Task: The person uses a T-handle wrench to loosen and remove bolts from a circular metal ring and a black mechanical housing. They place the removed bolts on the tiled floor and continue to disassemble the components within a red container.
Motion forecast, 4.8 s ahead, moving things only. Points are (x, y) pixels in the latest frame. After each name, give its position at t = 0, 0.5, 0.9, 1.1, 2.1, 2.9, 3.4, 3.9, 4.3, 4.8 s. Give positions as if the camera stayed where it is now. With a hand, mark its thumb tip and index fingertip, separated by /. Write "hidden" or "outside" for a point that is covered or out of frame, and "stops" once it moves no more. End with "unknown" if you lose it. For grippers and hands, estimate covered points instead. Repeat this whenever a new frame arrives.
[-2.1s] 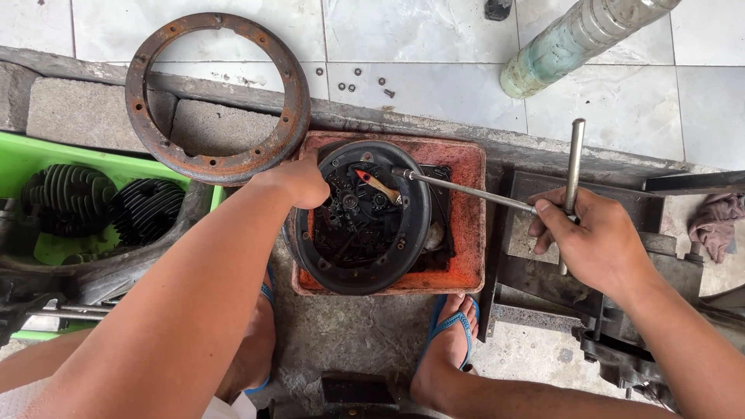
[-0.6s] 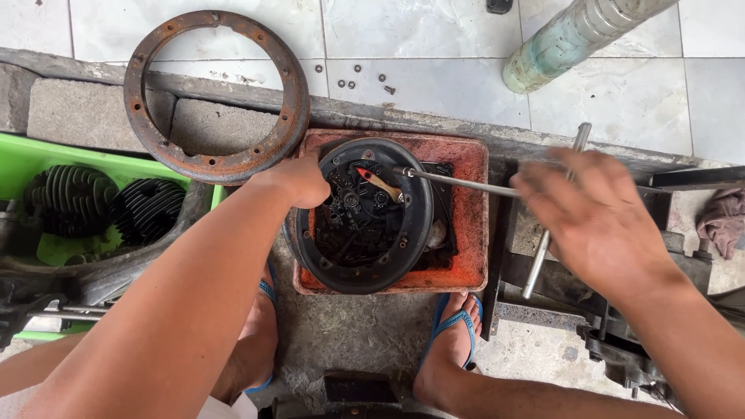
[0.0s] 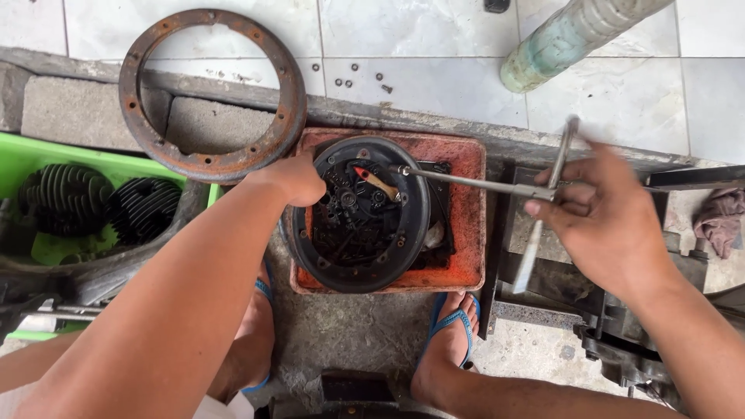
steel T-handle socket wrench: (501, 187) (498, 164) (500, 172) (501, 178) (504, 162) (502, 181) (511, 222) (505, 187) stops
right hand: (530, 206)/(573, 127) (561, 177)/(526, 152) (548, 193)/(575, 138) (559, 180)/(529, 177) (562, 184)/(538, 168) (550, 214)/(536, 210) (550, 238)/(557, 225) (544, 202)/(545, 193) (538, 200)/(540, 190) (541, 196)/(542, 190)

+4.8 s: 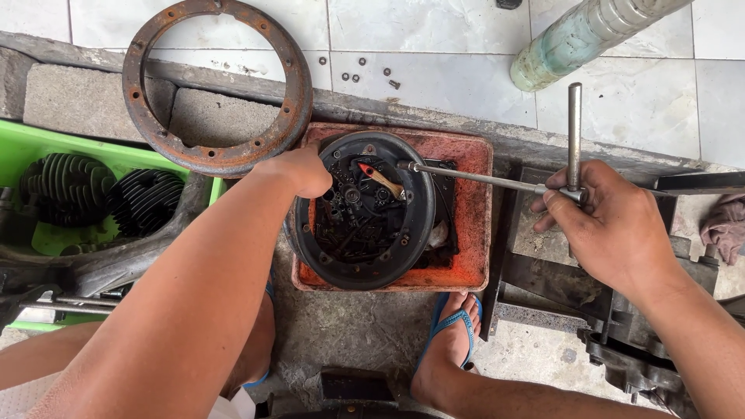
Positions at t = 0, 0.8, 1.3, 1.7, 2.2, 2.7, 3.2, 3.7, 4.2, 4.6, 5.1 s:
steel T-handle socket wrench: (514, 184) (506, 183) (506, 163) (507, 174) (508, 154) (512, 167) (503, 157) (517, 151) (520, 149) (518, 148) (512, 156)
left hand: (309, 180)/(315, 142) (311, 177)/(313, 140) (313, 177)/(310, 139) (315, 176)/(311, 142) (312, 176)/(312, 143) (309, 181)/(308, 144) (299, 182)/(302, 192) (436, 144)/(420, 131) (454, 171)/(442, 174) (458, 172)/(448, 169) (452, 173)/(445, 164)
right hand: (551, 196)/(553, 191) (538, 210)/(532, 188) (574, 189)/(534, 146) (550, 193)/(538, 155) (565, 179)/(535, 154) (551, 163)/(561, 162) (535, 171)/(534, 149) (532, 136)/(542, 144) (546, 147)/(527, 135) (537, 151)/(529, 145) (529, 164)/(510, 147)

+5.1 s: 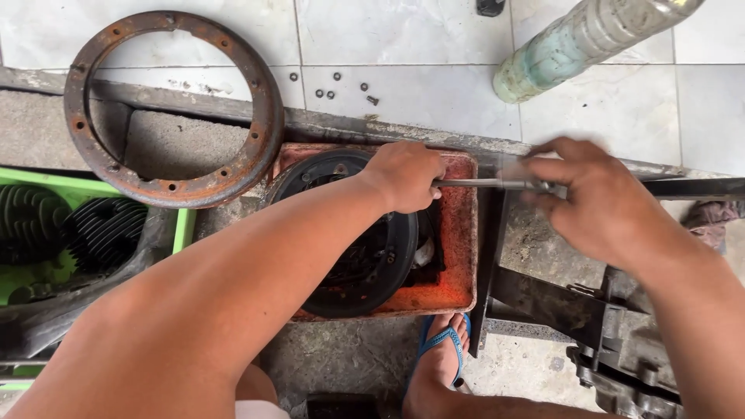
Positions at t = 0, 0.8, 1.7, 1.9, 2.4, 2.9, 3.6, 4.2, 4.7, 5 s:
steel T-handle socket wrench: (501, 184) (496, 185) (500, 206) (510, 208) (522, 207) (532, 207) (536, 203) (532, 201) (471, 205) (447, 202)
left hand: (438, 196)/(431, 186) (434, 196)/(423, 193) (364, 178)/(362, 194) (365, 192)/(363, 209) (386, 226)/(382, 218) (381, 260)/(384, 268) (394, 235)/(392, 244) (335, 106)/(346, 89) (312, 137)/(332, 128) (293, 181)/(320, 172)
right hand: (521, 201)/(499, 181) (531, 142)/(582, 151) (523, 205)/(520, 209) (532, 209)/(524, 214) (546, 205)/(540, 214) (552, 199)/(544, 220) (556, 197)/(552, 222) (556, 194)/(543, 200) (499, 218)/(484, 216) (476, 212)/(464, 206)

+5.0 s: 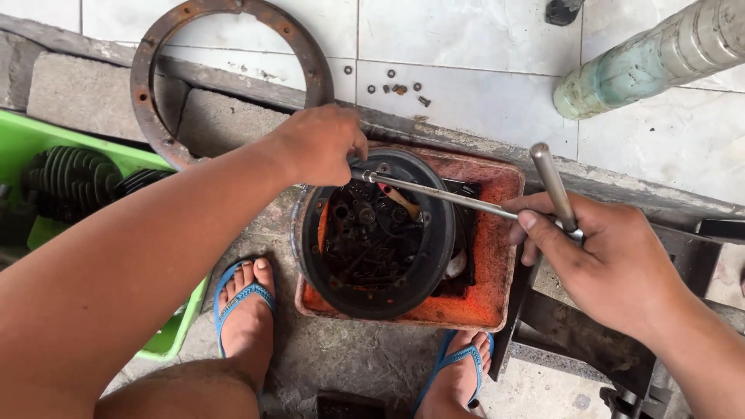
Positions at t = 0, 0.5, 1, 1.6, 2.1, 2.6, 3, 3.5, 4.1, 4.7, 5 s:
steel T-handle socket wrench: (496, 209) (459, 192) (472, 157) (460, 138) (466, 145) (469, 159) (470, 165) (463, 153) (473, 142) (455, 131) (447, 155)
black round metal wheel rim: (374, 233) (368, 231) (362, 234) (360, 231) (359, 233) (359, 232) (355, 232) stops
left hand: (334, 169)/(362, 164) (331, 157)/(357, 157) (400, 180)/(395, 182) (393, 181)/(388, 184) (399, 180)/(382, 176) (402, 185)/(385, 182) (404, 187)/(387, 184) (480, 174)/(478, 117) (455, 172)/(467, 152) (408, 168)/(433, 166) (378, 178)/(386, 170)
right hand: (527, 224)/(514, 216) (526, 234)/(462, 203) (531, 82)/(562, 116) (474, 122)/outside (505, 40)/outside (519, 64)/outside (517, 78)/outside (499, 87)/outside (489, 62)/outside (478, 114)/(506, 110) (472, 177)/(442, 163)

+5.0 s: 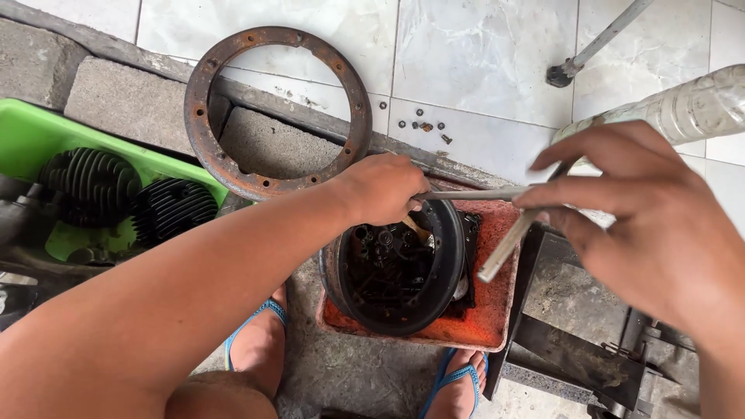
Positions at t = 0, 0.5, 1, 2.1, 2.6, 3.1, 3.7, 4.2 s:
steel T-handle socket wrench: (495, 194) (506, 207) (509, 194) (516, 190) (510, 209) (508, 175) (507, 210) (512, 226)
left hand: (414, 207)/(419, 201) (417, 212)/(412, 209) (417, 205)/(412, 203) (413, 205)/(409, 200) (409, 209)/(409, 209) (414, 203)/(413, 203) (407, 211)/(408, 208) (381, 211)/(406, 200)
right hand: (541, 218)/(520, 206) (540, 212)/(596, 138) (558, 186)/(583, 255) (559, 191)/(582, 164) (554, 226)/(598, 125) (565, 193)/(586, 146) (642, 144)/(611, 149) (526, 237)/(522, 237)

